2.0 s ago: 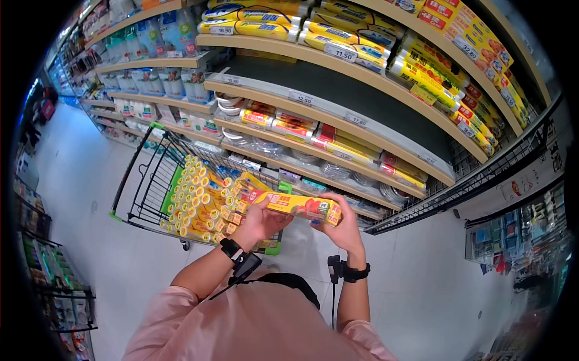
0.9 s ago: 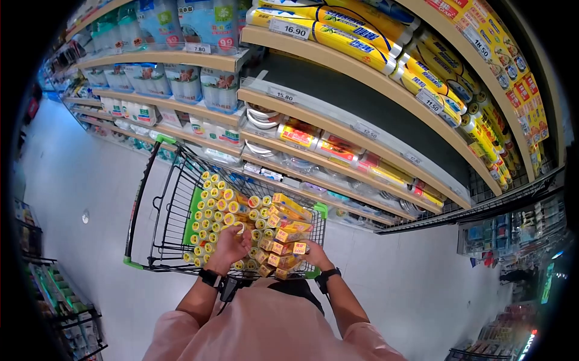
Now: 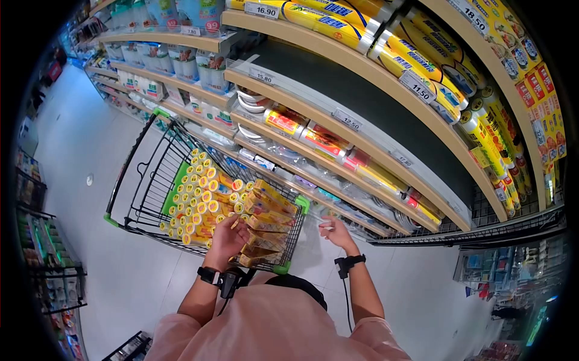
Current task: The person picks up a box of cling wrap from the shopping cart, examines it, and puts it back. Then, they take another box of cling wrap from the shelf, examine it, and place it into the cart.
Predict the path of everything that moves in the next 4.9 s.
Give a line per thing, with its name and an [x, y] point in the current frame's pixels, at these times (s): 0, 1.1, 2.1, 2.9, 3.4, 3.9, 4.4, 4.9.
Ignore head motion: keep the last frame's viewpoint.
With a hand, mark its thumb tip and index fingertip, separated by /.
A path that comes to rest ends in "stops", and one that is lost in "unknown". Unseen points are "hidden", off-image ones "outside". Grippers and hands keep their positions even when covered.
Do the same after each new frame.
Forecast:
yellow cling wrap box: [304, 47] [304, 47] [302, 47] [304, 62] [333, 134] [323, 232] [327, 251] [332, 250]
left hand: [235, 215]/[238, 218] [203, 171]/[205, 169] [189, 159]/[191, 156] [198, 161]/[200, 160] [256, 187]/[266, 179] [304, 230]/[313, 221] [322, 262]/[325, 238] [317, 249]/[320, 242]
right hand: [321, 231]/[321, 218] [357, 59]/[359, 67] [342, 57]/[341, 56] [356, 79]/[352, 85] [388, 172]/[379, 167] [366, 275]/[381, 248] [379, 278]/[382, 259] [384, 280]/[386, 262]

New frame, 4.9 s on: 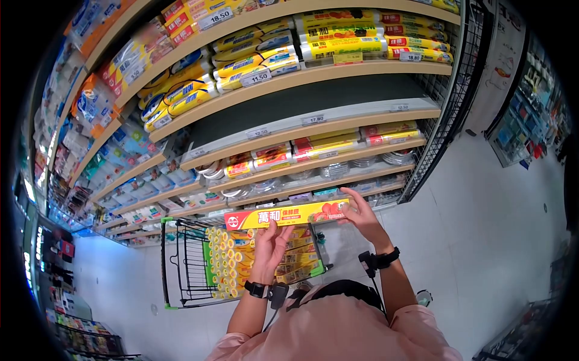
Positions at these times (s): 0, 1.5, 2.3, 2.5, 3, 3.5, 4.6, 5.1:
yellow cling wrap box: [288, 215] [294, 220] [290, 225] [295, 231] [292, 232] [282, 227] stops
left hand: [271, 220]/[275, 215] [271, 225]/[281, 225] [267, 229]/[274, 223] [264, 231]/[281, 231] [240, 257]/[246, 258] [216, 264]/[225, 265] [206, 264]/[209, 262] [206, 270]/[206, 273]
right hand: [343, 206]/[340, 193] [347, 230]/[350, 206] [337, 235]/[340, 214] [329, 231]/[333, 209] [286, 235]/[291, 218] [274, 229]/[273, 214] [277, 240]/[275, 233] [313, 269]/[315, 275]

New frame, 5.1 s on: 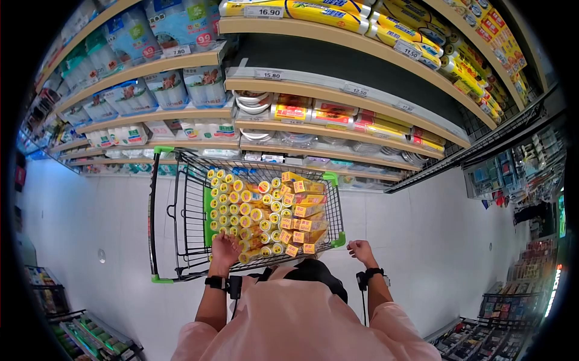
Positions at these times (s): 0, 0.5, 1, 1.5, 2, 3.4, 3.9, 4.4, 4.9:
black wire shopping cart with green trim: [248, 212] [249, 213] [246, 205] [244, 199] [251, 209] stops
left hand: [223, 231]/[226, 236] [254, 268]/[244, 265] [248, 267]/[244, 264] [250, 266]/[248, 257] [271, 269]/[270, 271] [203, 303]/[199, 288] [239, 311]/[226, 295] [274, 293]/[262, 279] [266, 274]/[268, 272]
right hand: [349, 242]/[348, 248] [331, 257]/[329, 245] [329, 259]/[326, 246] [352, 266]/[349, 260] [363, 258]/[360, 262] [345, 299]/[343, 283] [326, 292]/[332, 277] [341, 268]/[350, 248] [345, 249]/[346, 245]

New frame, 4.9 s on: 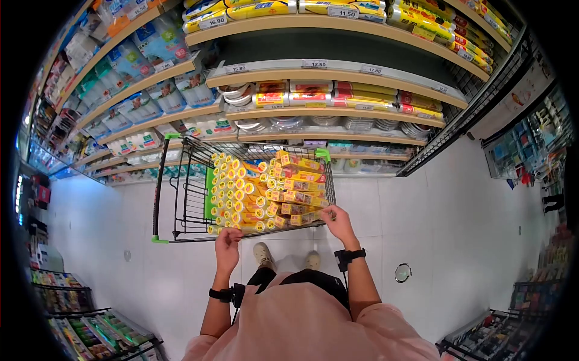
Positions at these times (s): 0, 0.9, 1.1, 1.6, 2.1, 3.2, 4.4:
yellow cling wrap box: [300, 209] [301, 201] [301, 202] [316, 192] [306, 167] [249, 138] [273, 136]
left hand: [237, 235]/[238, 232] [215, 197]/[215, 195] [213, 197]/[213, 195] [223, 188]/[222, 186] [234, 172]/[235, 166] [196, 142]/[195, 144] [212, 150]/[203, 131]
right hand: [321, 215]/[324, 212] [292, 206]/[295, 186] [291, 204]/[294, 191] [309, 187]/[315, 175] [338, 151]/[338, 148] [305, 144]/[310, 132] [272, 128]/[283, 112]

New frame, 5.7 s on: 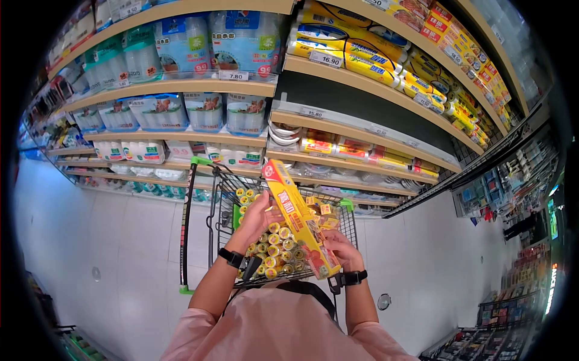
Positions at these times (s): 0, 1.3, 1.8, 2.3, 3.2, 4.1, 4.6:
yellow cling wrap box: [299, 218] [306, 220] [349, 231] [357, 244] [357, 120] [321, 82] [312, 78]
left hand: [266, 191]/[278, 194] [290, 227]/[285, 221] [345, 236]/[335, 232] [362, 250]/[351, 237] [317, 166]/[318, 160] [307, 134]/[302, 119] [307, 136]/[302, 119]
right hand: [325, 241]/[309, 237] [333, 242]/[340, 218] [375, 246]/[378, 232] [378, 258]/[375, 242] [382, 140]/[387, 128] [343, 89]/[343, 86] [336, 78]/[335, 74]

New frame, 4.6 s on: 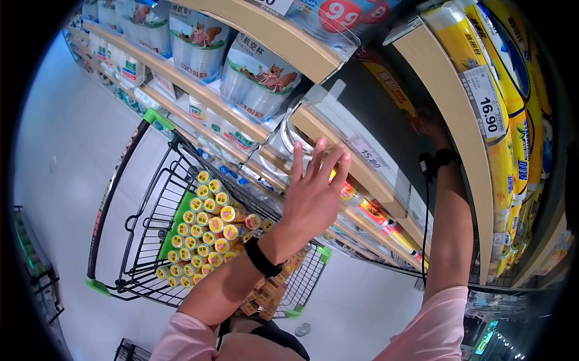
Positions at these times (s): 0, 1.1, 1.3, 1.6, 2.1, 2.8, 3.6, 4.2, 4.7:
yellow cling wrap box: [391, 86] [399, 96] stops
yellow cling wrap box: hidden [303, 259] [303, 259] [299, 258] [332, 271] [355, 324] [347, 333] [356, 330] [361, 333]
left hand: [333, 189]/[345, 157] [266, 312]/[266, 308] [258, 329]/[263, 324] [263, 342]/[267, 339] [273, 343]/[275, 338] [334, 348]/[341, 337] [354, 355]/[354, 346] [345, 357]/[349, 350] outside/[334, 360]
right hand: [421, 109]/[422, 102] [327, 304]/[327, 300] [305, 297]/[310, 285] [299, 272]/[307, 256] [336, 285]/[348, 275] [393, 343]/[394, 329] outside/[370, 348] outside/[369, 346] [367, 352]/[367, 344]

